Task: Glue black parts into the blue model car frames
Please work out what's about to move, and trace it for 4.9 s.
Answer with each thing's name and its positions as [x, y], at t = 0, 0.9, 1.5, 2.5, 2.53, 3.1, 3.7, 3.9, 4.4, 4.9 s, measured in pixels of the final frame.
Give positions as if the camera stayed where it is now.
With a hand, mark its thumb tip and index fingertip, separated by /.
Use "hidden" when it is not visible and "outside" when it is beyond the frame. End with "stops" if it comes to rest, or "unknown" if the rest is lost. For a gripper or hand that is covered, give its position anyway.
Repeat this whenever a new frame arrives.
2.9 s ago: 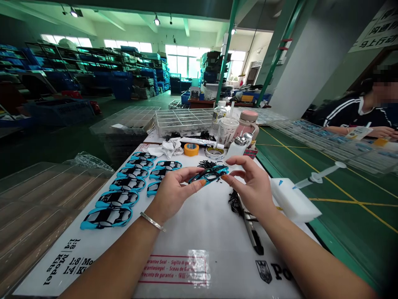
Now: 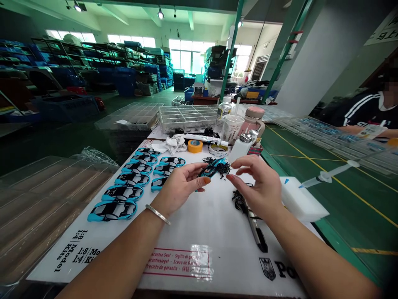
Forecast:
left hand: [214, 177]/[211, 164] [218, 186]/[211, 162] [218, 185]/[210, 163] [217, 184]/[208, 161] [217, 184]/[208, 161] [219, 188]/[212, 164] [219, 187]/[212, 164] [218, 186]/[213, 164] stops
right hand: [229, 175]/[230, 169] [218, 177]/[218, 191] [218, 181]/[217, 192] [221, 178]/[217, 191] [221, 178]/[218, 191] [222, 177]/[219, 192] [222, 180]/[220, 194] [221, 183]/[221, 195] [226, 185]/[226, 193] [229, 179]/[227, 180]

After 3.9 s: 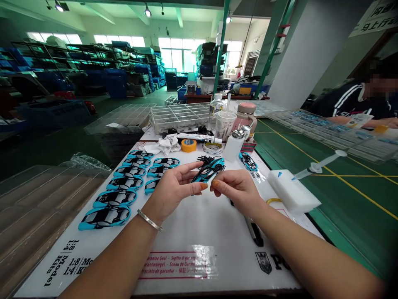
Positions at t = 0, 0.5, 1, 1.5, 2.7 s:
left hand: [209, 184]/[205, 162] [209, 181]/[205, 162] [208, 183]/[205, 163] [213, 187]/[202, 162] [209, 185]/[193, 153]
right hand: [213, 181]/[213, 193] [218, 183]/[218, 192] [220, 177]/[218, 178] [211, 176]/[212, 190] [213, 176]/[216, 189]

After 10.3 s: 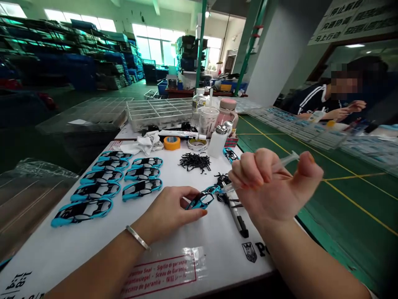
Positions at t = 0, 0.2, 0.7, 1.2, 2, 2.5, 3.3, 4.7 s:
blue model car frame: [204, 198] [206, 197] [206, 197] [207, 198] [206, 198] [206, 197] [205, 197] [216, 203]
glue syringe with blue tip: [258, 174] [262, 184] [256, 191] [254, 191] [254, 192] [255, 191] [257, 189] [287, 171]
left hand: [209, 212]/[205, 200] [210, 213]/[206, 199] [209, 212]/[204, 200] [210, 211]/[205, 198] [210, 212]/[204, 198] [210, 210]/[204, 197] [209, 210]/[205, 198] [199, 205]/[213, 198]
right hand: [319, 149]/[274, 183] [341, 160]/[276, 194] [296, 181]/[273, 207] [300, 179]/[273, 205] [299, 181]/[273, 206] [302, 180]/[274, 206] [299, 175]/[275, 204] [346, 141]/[310, 175]

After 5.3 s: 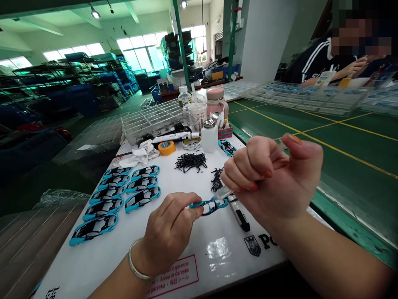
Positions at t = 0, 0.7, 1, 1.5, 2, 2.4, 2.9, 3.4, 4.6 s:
blue model car frame: [208, 206] [208, 207] [207, 207] [206, 205] [206, 205] [206, 204] [204, 202] [161, 166] [171, 173]
glue syringe with blue tip: [252, 170] [251, 171] [252, 172] [253, 171] [254, 172] [254, 172] [283, 151] [270, 134] [271, 138]
left hand: [193, 210]/[198, 217] [194, 210]/[199, 218] [194, 209]/[199, 217] [192, 208]/[197, 215] [192, 208]/[196, 215] [192, 208]/[195, 215] [190, 207]/[197, 208] [156, 178]/[156, 169] [163, 178]/[167, 173]
right hand: [318, 116]/[275, 174] [322, 118]/[273, 178] [327, 119]/[276, 178] [323, 119]/[281, 180] [298, 132]/[282, 179] [293, 138]/[282, 182] [368, 114]/[305, 168] [256, 120]/[263, 129] [210, 161]/[208, 163]

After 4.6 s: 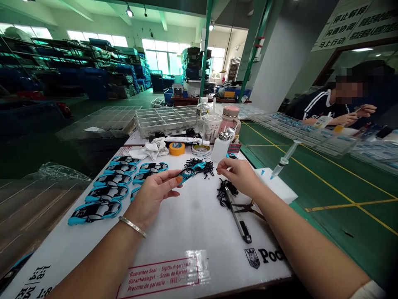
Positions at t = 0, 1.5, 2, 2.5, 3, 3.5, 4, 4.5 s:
blue model car frame: [190, 172] [195, 174] [193, 176] [192, 178] [192, 183] [190, 184] [190, 185] [186, 190]
left hand: [184, 175]/[183, 172] [198, 188]/[188, 170] [199, 189]/[186, 169] [197, 191]/[186, 169] [196, 196]/[189, 174] [196, 196]/[187, 173] [195, 196]/[187, 172] [193, 198]/[187, 173]
right hand: [221, 169]/[219, 171] [202, 179]/[207, 177] [197, 181]/[203, 179] [197, 181]/[207, 176] [198, 187]/[199, 170] [198, 186]/[195, 190] [198, 186]/[194, 192] [196, 189]/[193, 194]

